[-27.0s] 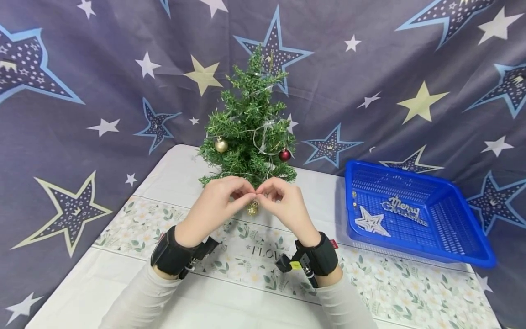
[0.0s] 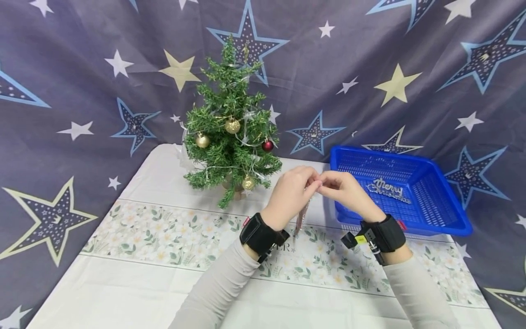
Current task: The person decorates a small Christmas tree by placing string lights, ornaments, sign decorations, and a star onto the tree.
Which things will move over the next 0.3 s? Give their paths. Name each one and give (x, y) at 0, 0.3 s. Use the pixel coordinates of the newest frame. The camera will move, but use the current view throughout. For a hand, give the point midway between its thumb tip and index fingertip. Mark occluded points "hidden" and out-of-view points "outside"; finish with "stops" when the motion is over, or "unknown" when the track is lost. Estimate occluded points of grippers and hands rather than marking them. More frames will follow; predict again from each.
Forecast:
pink glitter star ornament: (302, 215) (312, 209)
right hand: (305, 188) (306, 174)

